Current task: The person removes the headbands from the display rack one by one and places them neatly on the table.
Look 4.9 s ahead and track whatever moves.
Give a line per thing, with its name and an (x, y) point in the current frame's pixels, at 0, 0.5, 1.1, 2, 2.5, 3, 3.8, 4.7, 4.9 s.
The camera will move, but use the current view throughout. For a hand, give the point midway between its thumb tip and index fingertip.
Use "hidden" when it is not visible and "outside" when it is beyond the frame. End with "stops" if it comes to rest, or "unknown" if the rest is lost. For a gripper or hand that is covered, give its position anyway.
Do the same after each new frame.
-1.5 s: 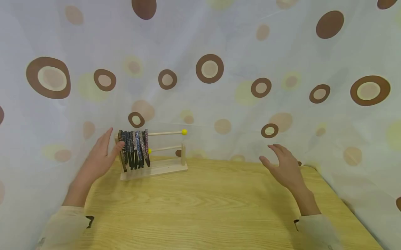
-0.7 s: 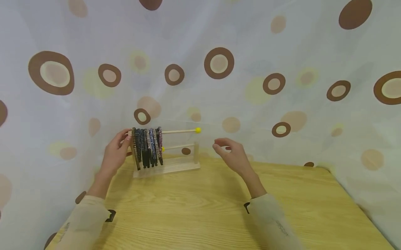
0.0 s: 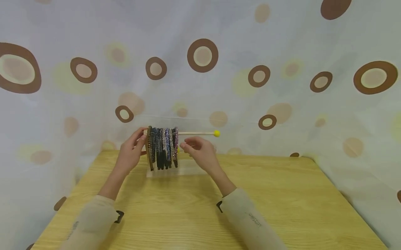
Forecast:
wooden display rack with yellow knobs: (181, 155) (191, 157) stops
pink and purple rhinestone headband: (175, 146) (187, 147) (196, 142) (208, 136) (215, 129) (234, 122) (276, 159) (296, 166) (297, 165)
silver rhinestone headband: (172, 147) (182, 148) (186, 149) stops
blue rhinestone headband: (168, 147) (178, 148) stops
pale pink rhinestone toothed headband: (164, 148) (174, 149) stops
left hand: (154, 131) (165, 132) stops
right hand: (188, 142) (190, 142) (200, 138) (213, 131) (225, 126) (253, 120) (287, 148) (308, 157) (308, 158)

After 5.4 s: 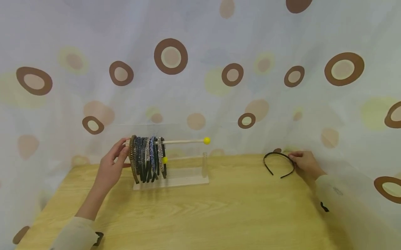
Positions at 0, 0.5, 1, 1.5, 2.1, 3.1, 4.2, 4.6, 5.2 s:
silver rhinestone headband: (162, 157) (162, 157) (162, 157) (162, 157) (162, 157) (165, 153) (191, 124) (217, 122) (257, 137)
right hand: (290, 154) (289, 154) (270, 138) (210, 140) (173, 160) (173, 157) (204, 139) (233, 136) (270, 146)

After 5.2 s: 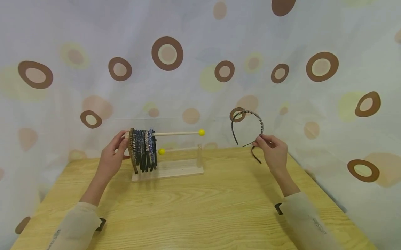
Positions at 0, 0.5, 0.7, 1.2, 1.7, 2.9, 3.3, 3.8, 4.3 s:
silver rhinestone headband: (247, 128) (242, 147) (241, 150) (239, 152) stops
right hand: (259, 137) (257, 148) (257, 149) (254, 150) (256, 152) (233, 138) (188, 141) (158, 152) (156, 155)

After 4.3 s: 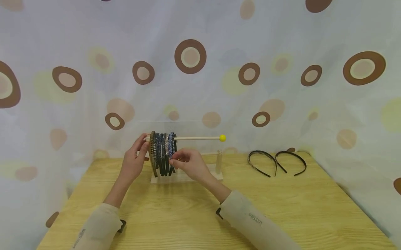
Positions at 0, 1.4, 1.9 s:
blue rhinestone headband: (172, 152) (181, 126) (193, 118)
right hand: (176, 159) (193, 141) (208, 134)

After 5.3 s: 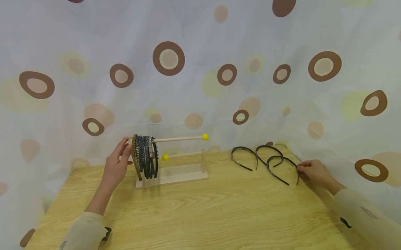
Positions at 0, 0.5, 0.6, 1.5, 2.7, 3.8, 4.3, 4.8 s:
pale pink rhinestone toothed headband: (154, 157) (154, 157) (154, 157) (154, 157) (154, 156) (156, 140) (165, 125) (173, 119)
right hand: (298, 166) (293, 157) (287, 152) (191, 143) (156, 154) (164, 147) (173, 137) (182, 132)

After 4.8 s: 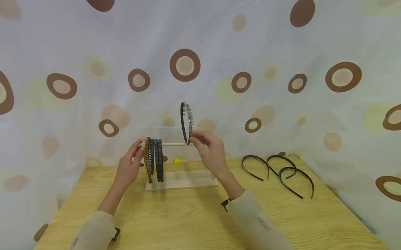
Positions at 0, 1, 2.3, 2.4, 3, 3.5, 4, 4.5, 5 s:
pale pink rhinestone toothed headband: (187, 123) (242, 135) (263, 184) (263, 186) (261, 186) stops
right hand: (195, 136) (252, 145) (281, 180) (282, 183) (280, 186) (268, 163) (217, 154) (182, 156) (165, 157)

